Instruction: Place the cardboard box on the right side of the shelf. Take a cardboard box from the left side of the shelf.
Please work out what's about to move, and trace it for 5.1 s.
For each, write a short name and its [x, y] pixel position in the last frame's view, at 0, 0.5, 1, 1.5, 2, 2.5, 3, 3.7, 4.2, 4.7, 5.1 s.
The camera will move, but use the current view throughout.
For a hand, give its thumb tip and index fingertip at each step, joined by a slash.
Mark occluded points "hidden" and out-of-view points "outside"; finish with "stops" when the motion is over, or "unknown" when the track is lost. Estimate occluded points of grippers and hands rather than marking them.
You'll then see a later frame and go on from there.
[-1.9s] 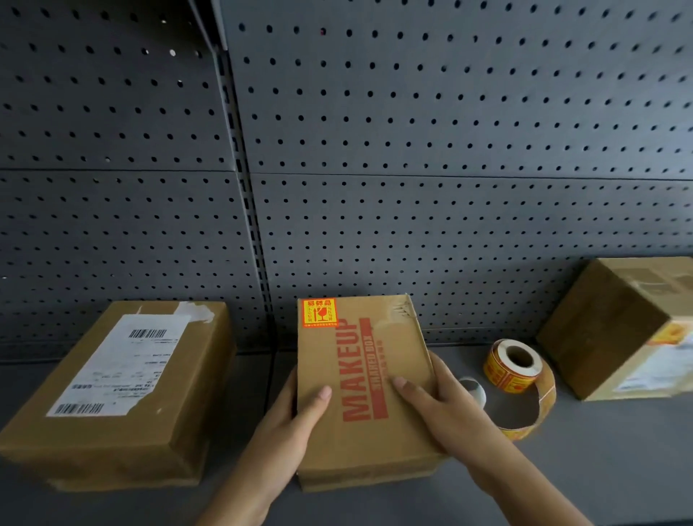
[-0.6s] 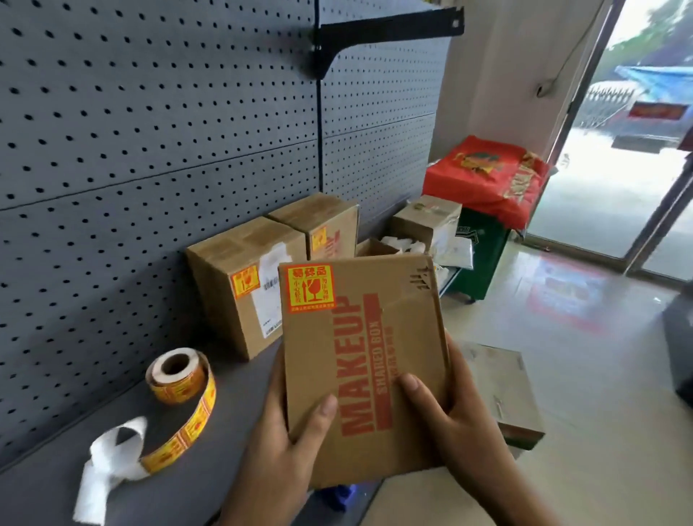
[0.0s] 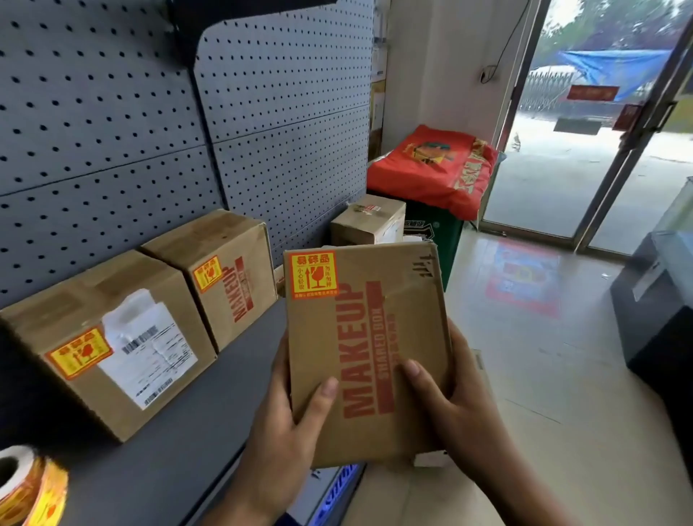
cardboard box with red MAKEUP print: [368, 354] [334, 254] [317, 240] [284, 273] [275, 280] [276, 280] [276, 283] [276, 283] hidden hidden hidden
left hand: [332, 378]/[302, 324] [312, 280]/[286, 246] [311, 280]/[244, 260] [289, 332]/[222, 313] [281, 342]/[216, 322] [286, 344]/[222, 328] [250, 387]/[217, 394] outside unknown
right hand: [410, 368]/[436, 308] [369, 269]/[385, 233] [349, 258]/[343, 229] [317, 306]/[308, 266] [306, 314]/[300, 285] [315, 317]/[311, 297] [285, 365]/[278, 359] outside outside unknown

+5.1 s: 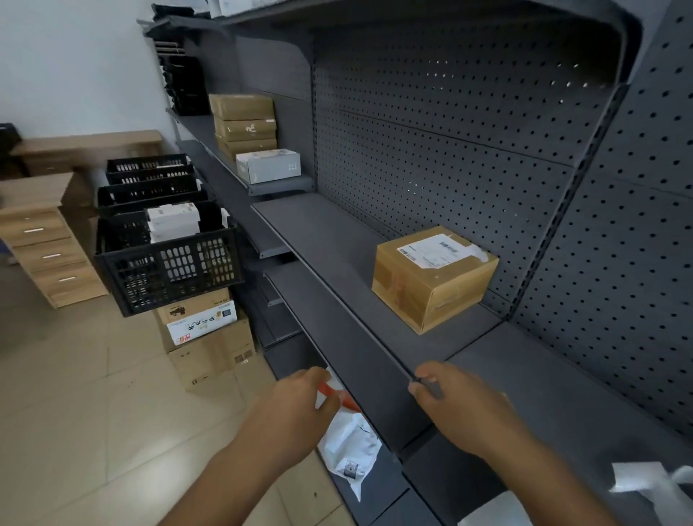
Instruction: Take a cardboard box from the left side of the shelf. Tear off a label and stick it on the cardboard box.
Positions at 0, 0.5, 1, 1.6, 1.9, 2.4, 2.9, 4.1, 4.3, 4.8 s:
cardboard box with white shipping label: [434, 278] [434, 278] [434, 278] [430, 276] [451, 281] [525, 330] [551, 362] [557, 355] stops
left hand: [345, 383]/[334, 368] [373, 298]/[361, 299] [388, 229]/[380, 231] [402, 241]/[406, 248] [420, 243]/[423, 252] [489, 287]/[485, 290] [516, 327]/[508, 318] [620, 349]/[632, 338] outside outside
right hand: [412, 379]/[418, 394] [433, 302]/[430, 308] [458, 270]/[481, 276] [455, 270]/[465, 279] [481, 284]/[484, 288] [582, 343]/[576, 343] [618, 386]/[612, 386] outside outside outside

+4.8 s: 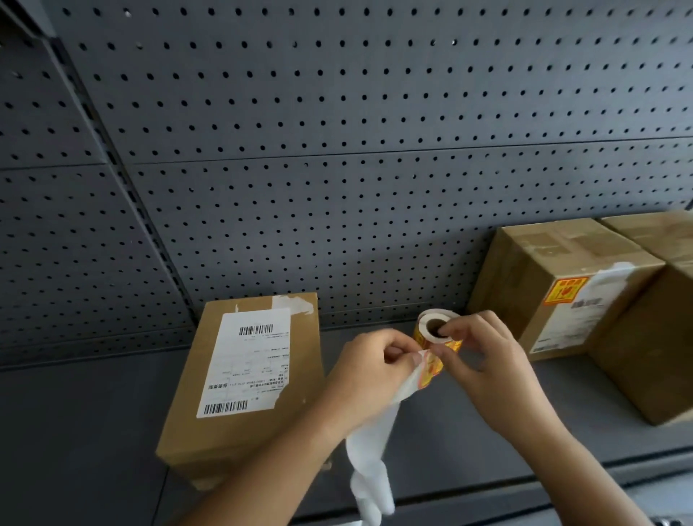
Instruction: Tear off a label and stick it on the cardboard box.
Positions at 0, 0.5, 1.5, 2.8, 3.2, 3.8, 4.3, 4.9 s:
yellow and red fragile sticker: hidden [438, 331] [455, 351] [295, 335] [246, 363] [233, 343] [220, 329] [217, 311]
left hand: [419, 349]/[423, 351] [425, 339]/[435, 341] [407, 340]/[419, 335] [282, 323]/[287, 323] [250, 342]/[253, 335] [226, 340]/[212, 323] [209, 328]/[191, 303] [206, 309]/[187, 290]
right hand: [434, 350]/[440, 338] [432, 353]/[429, 348] [469, 342]/[462, 344] [325, 332]/[313, 303] [262, 351]/[244, 335] [259, 339]/[251, 342] [231, 322]/[230, 328] [229, 297]/[233, 289]

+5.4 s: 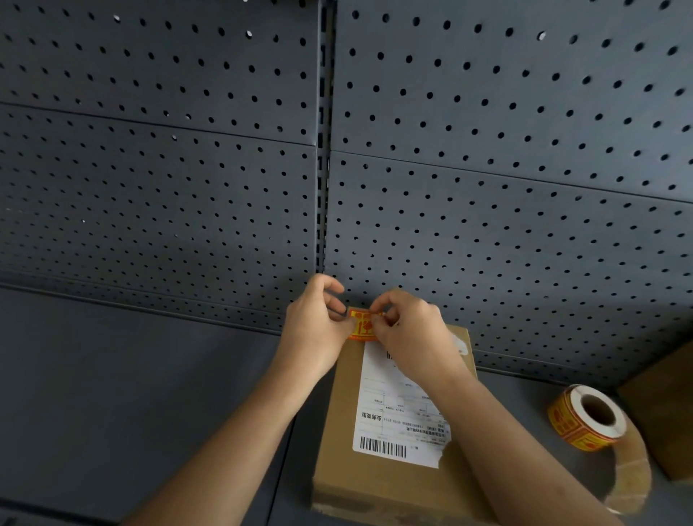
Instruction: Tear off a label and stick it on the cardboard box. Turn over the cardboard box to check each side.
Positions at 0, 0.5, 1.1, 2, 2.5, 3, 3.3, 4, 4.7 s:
cardboard box with white shipping label: [398, 421] [398, 421] [398, 421] [406, 423] [413, 415] [432, 393] [424, 390] [420, 389] [435, 398]
yellow and red fragile sticker: [365, 324] [367, 326] [366, 326] [367, 326] [370, 322] [369, 357] [357, 391] [352, 385] hidden
left hand: [353, 319]/[344, 292] [348, 315]/[346, 297] [354, 310]/[351, 318] [339, 323]/[348, 331] [358, 399]/[373, 375] [372, 442]/[350, 358] [366, 444]/[347, 378] outside/[381, 438] [360, 426]/[361, 362]
right hand: [380, 316]/[373, 312] [374, 316]/[387, 303] [392, 314]/[386, 318] [449, 316]/[445, 296] [463, 407]/[462, 387] [461, 461]/[499, 375] [461, 475]/[484, 400] [502, 357]/[469, 351] [526, 470]/[488, 453]

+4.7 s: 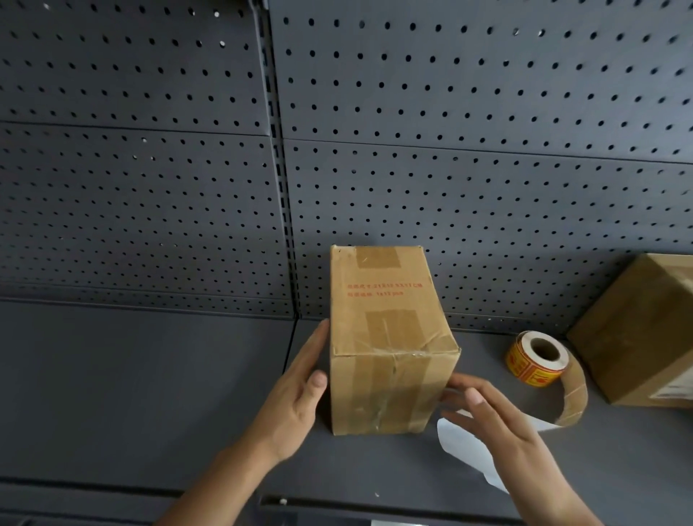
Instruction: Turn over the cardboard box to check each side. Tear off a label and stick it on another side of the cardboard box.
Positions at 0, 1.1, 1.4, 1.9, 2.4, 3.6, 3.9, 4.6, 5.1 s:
cardboard box with white shipping label: [388, 338] [385, 334] [390, 332] [395, 333] [381, 354] [376, 348] stops
roll of yellow and red labels: [537, 358] [537, 358] [537, 358] [537, 358] [537, 358] [538, 358] [551, 353] [556, 343] [557, 341]
left hand: [325, 366]/[330, 324] [332, 408]/[317, 354] [339, 380]/[324, 329] [331, 383]/[319, 331] [318, 336]/[327, 330] [427, 340]/[426, 315] [575, 385]/[548, 340] [549, 362]/[548, 356] [531, 347]/[549, 341]
right hand: [469, 390]/[440, 383] [478, 344]/[453, 335] [477, 383]/[455, 372] [441, 380]/[443, 329] [438, 329]/[427, 319] [516, 414]/[505, 404] [538, 397]/[529, 395] [568, 366]/[567, 348] [544, 357]/[551, 353]

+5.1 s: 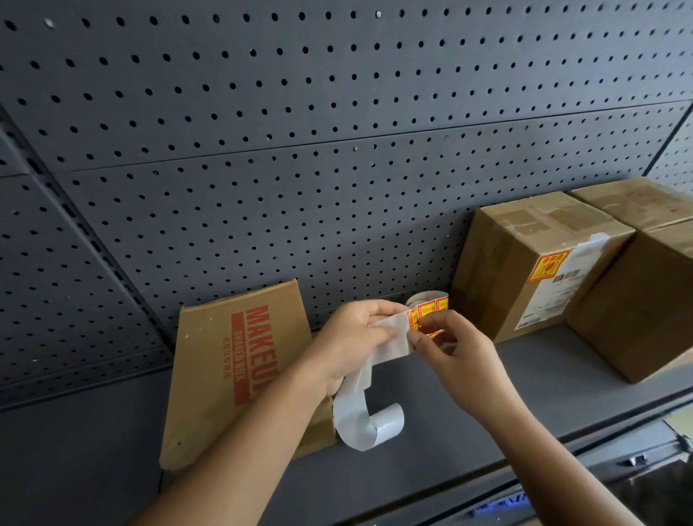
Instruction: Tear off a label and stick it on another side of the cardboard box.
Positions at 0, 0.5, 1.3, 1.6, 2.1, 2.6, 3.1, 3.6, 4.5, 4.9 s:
roll of yellow and red labels: [428, 308] [426, 308] [426, 308] [422, 312] [415, 325] stops
yellow and red fragile sticker: [417, 318] [421, 313] [454, 315] [477, 291] [386, 301] [246, 361] [197, 342] [203, 316] stops
left hand: [398, 325]/[412, 314] [397, 326]/[410, 312] [395, 328]/[411, 311] [398, 320]/[401, 298] [359, 285]/[392, 316] [236, 344]/[248, 349] [182, 334]/[187, 315] [185, 309]/[171, 303] [185, 308]/[179, 305] [186, 313]/[182, 305]
right hand: [411, 331]/[418, 324] [416, 329]/[411, 322] [473, 311]/[461, 318] [502, 292]/[488, 295] [407, 312]/[400, 298] [272, 338]/[259, 319] [209, 323]/[211, 328] [208, 297]/[211, 293] [211, 304]/[211, 292] [217, 309]/[213, 298]

